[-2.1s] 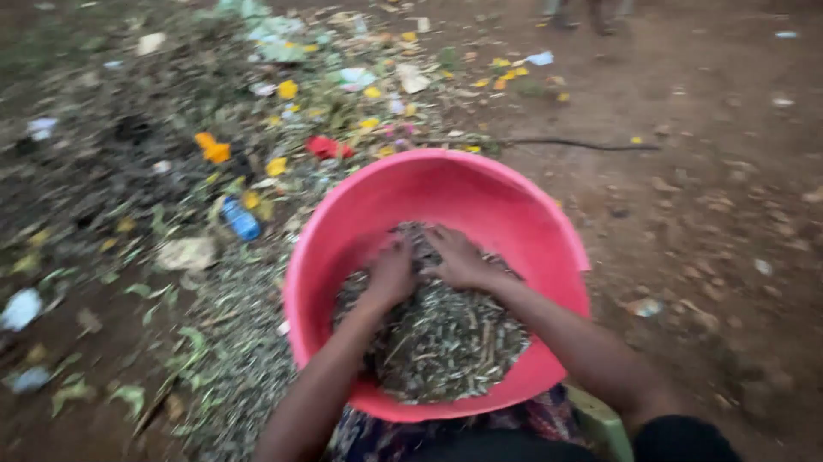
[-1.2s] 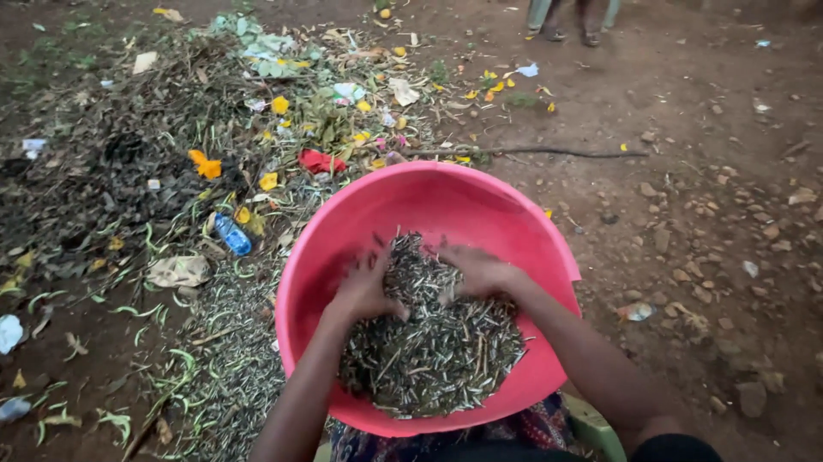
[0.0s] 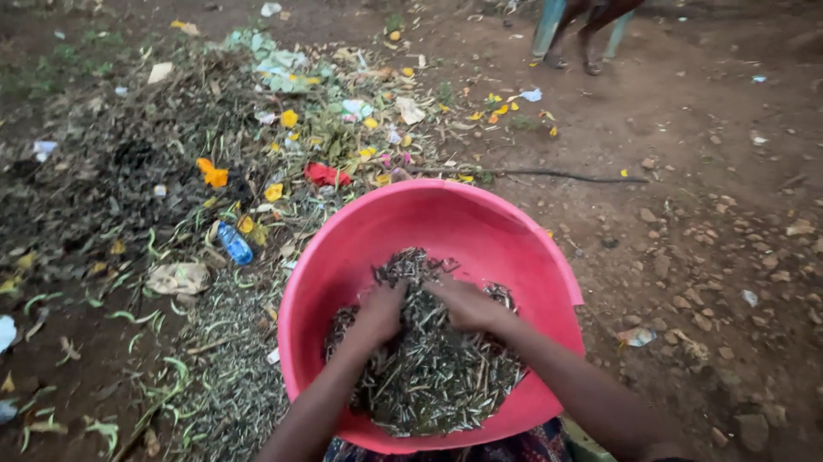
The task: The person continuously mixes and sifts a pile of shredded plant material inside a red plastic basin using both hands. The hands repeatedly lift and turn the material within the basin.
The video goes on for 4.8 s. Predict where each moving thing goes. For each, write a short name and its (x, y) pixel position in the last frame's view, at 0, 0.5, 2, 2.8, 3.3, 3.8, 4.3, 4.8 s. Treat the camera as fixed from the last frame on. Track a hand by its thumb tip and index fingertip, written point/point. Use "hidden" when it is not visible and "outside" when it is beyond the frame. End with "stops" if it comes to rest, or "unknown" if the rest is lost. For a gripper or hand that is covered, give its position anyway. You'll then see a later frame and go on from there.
left hand: (395, 315)/(404, 284) (396, 304)/(401, 279) (390, 289)/(396, 284) (395, 294)/(400, 280) (392, 286)/(379, 291) (380, 317)/(383, 312) (422, 298)/(407, 257) (400, 283)/(402, 284)
right hand: (455, 315)/(421, 288) (418, 322)/(415, 277) (430, 292)/(422, 287) (414, 297)/(406, 274) (431, 282)/(439, 282) (459, 308)/(442, 295) (425, 270)/(429, 268) (438, 277)/(425, 272)

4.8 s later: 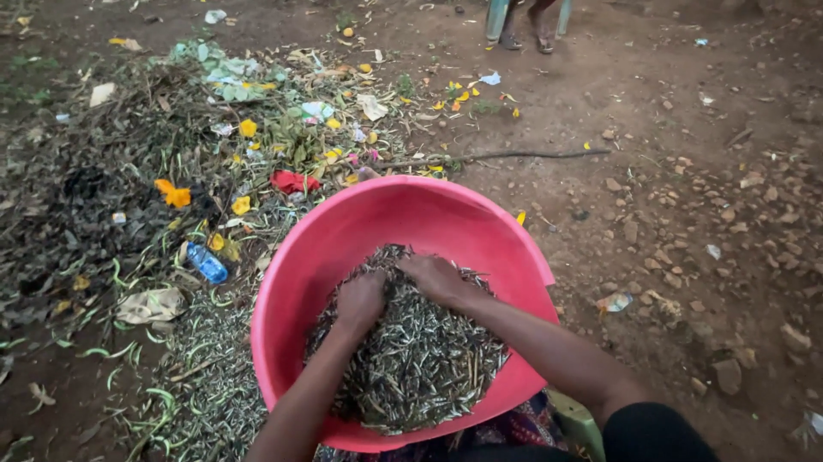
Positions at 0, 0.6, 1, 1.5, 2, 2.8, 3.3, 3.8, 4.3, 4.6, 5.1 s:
pile of shredded plant material: (405, 344) (408, 352) (408, 346) (410, 353) (403, 347) (407, 345) (403, 342) (407, 346) (403, 325) (411, 332) (409, 340)
left hand: (377, 287)/(380, 287) (392, 299)/(377, 257) (379, 287)/(382, 281) (396, 289)/(376, 258) (375, 290)/(377, 288) (377, 333)/(360, 275) (368, 293)/(374, 295) (369, 328)/(347, 261) (357, 337)/(361, 325) (385, 297)/(377, 278) (375, 271)/(382, 269)
right hand: (413, 278)/(400, 273) (401, 311)/(391, 253) (407, 284)/(387, 270) (389, 287)/(394, 253) (409, 285)/(392, 280) (398, 259)/(396, 251) (422, 300)/(400, 283) (422, 307)/(392, 257) (463, 320)/(444, 304) (400, 264)/(388, 249) (394, 270)/(391, 266)

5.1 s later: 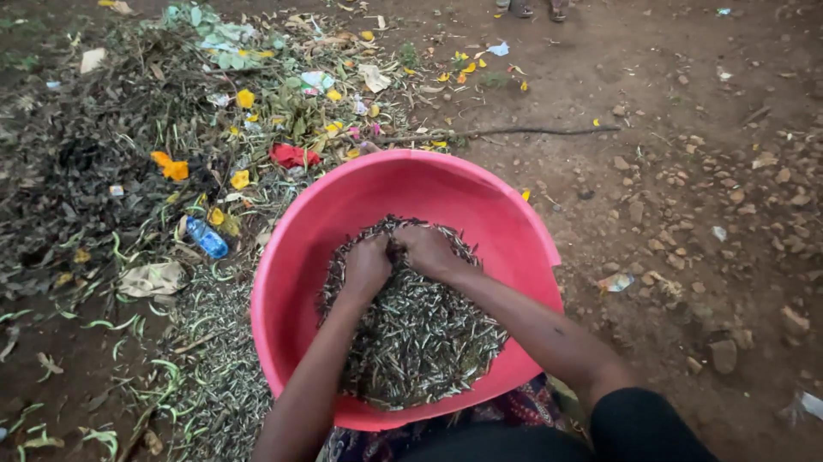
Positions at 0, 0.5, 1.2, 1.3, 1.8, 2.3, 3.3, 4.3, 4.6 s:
left hand: (379, 252)/(387, 249) (376, 234)/(372, 241) (373, 244)/(371, 254) (372, 248)/(363, 251) (383, 262)/(390, 261) (375, 257)/(359, 231) (372, 254)/(371, 242) (381, 275)/(386, 262) (372, 256)/(370, 250)
right hand: (400, 250)/(397, 246) (383, 249)/(397, 231) (398, 232)/(397, 228) (400, 232)/(406, 231) (404, 269)/(397, 253) (393, 246)/(387, 225) (401, 262)/(388, 231) (418, 280)/(395, 255) (399, 247)/(384, 239)

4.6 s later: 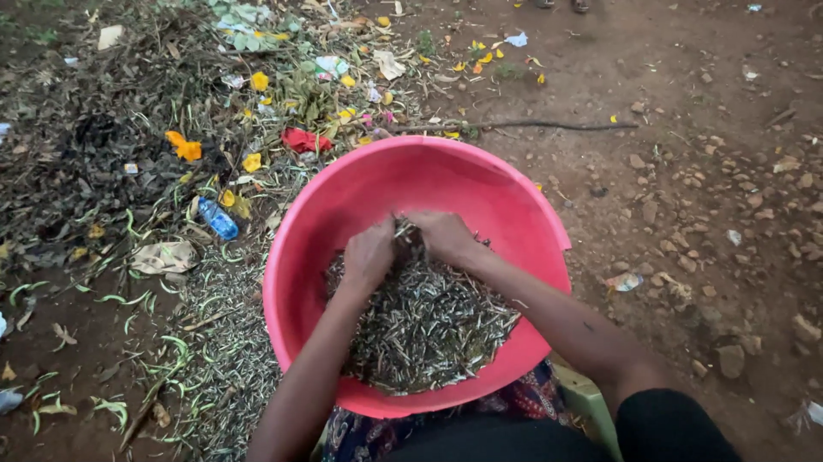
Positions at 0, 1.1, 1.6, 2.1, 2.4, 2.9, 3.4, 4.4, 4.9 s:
pile of shredded plant material: (422, 314) (418, 301) (416, 296) (418, 299) (417, 300) (420, 309) stops
left hand: (388, 238)/(387, 233) (371, 223)/(368, 223) (383, 239)/(393, 225) (413, 290)/(403, 218) (407, 250)/(413, 242) (340, 300)/(350, 272) (379, 248)/(380, 248) (401, 248)/(392, 215) (387, 232)/(389, 229)
right hand: (417, 230)/(402, 222) (402, 226)/(403, 216) (418, 248)/(401, 231) (446, 282)/(428, 226) (448, 260)/(433, 241) (426, 294)/(390, 224) (413, 240)/(409, 230) (407, 224)/(413, 223) (416, 231)/(405, 222)

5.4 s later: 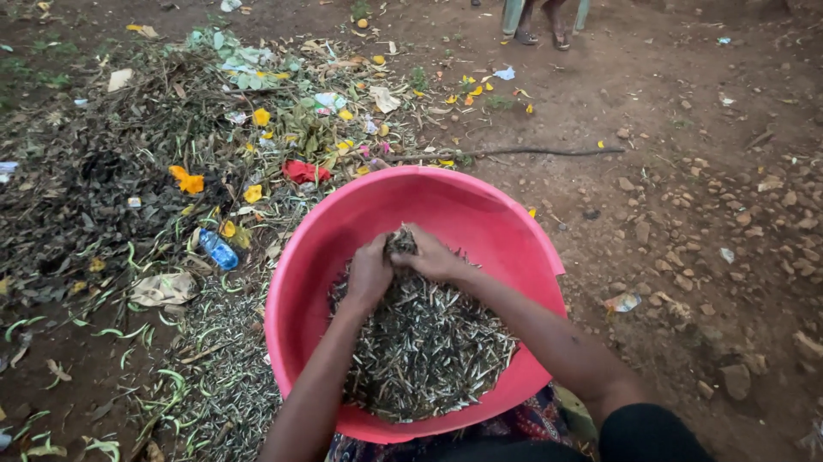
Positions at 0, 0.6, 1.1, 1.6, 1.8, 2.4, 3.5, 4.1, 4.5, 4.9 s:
left hand: (391, 253)/(391, 238) (403, 246)/(394, 251) (392, 250)/(386, 241) (381, 254)/(386, 248) (373, 253)/(372, 239) (371, 257)/(371, 260) (373, 269)/(373, 255) (403, 265)/(389, 265) (399, 288)/(404, 268) (400, 318)/(373, 235)
right hand: (391, 257)/(393, 238) (402, 281)/(393, 251) (399, 272)/(392, 254) (405, 253)/(392, 249) (405, 248)/(400, 238) (406, 252)/(396, 239) (402, 259)/(407, 245) (415, 262)/(413, 252) (413, 295)/(404, 268) (409, 281)/(403, 241)

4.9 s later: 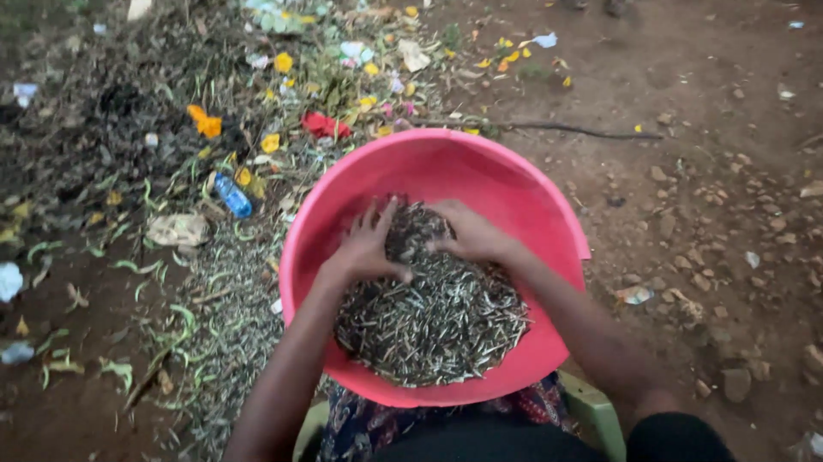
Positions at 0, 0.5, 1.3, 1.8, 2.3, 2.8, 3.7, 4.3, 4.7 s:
pile of shredded plant material: (431, 302) (425, 290) (420, 298) (416, 290) (419, 291) (417, 290) (419, 290) (422, 298) (424, 296)
left hand: (413, 285)/(394, 197) (396, 242)/(396, 238) (403, 257)/(402, 248) (404, 222)/(398, 221) (399, 217)/(407, 215) (396, 225)/(391, 210) (401, 242)/(404, 233) (369, 339)/(373, 246) (382, 265)/(388, 246)
right hand: (425, 249)/(423, 207) (435, 238)/(418, 223) (407, 218)/(406, 214) (401, 233)/(402, 234) (414, 209)/(408, 211) (409, 230)/(397, 209) (436, 239)/(422, 225) (494, 319)/(466, 242) (473, 248)/(458, 215)

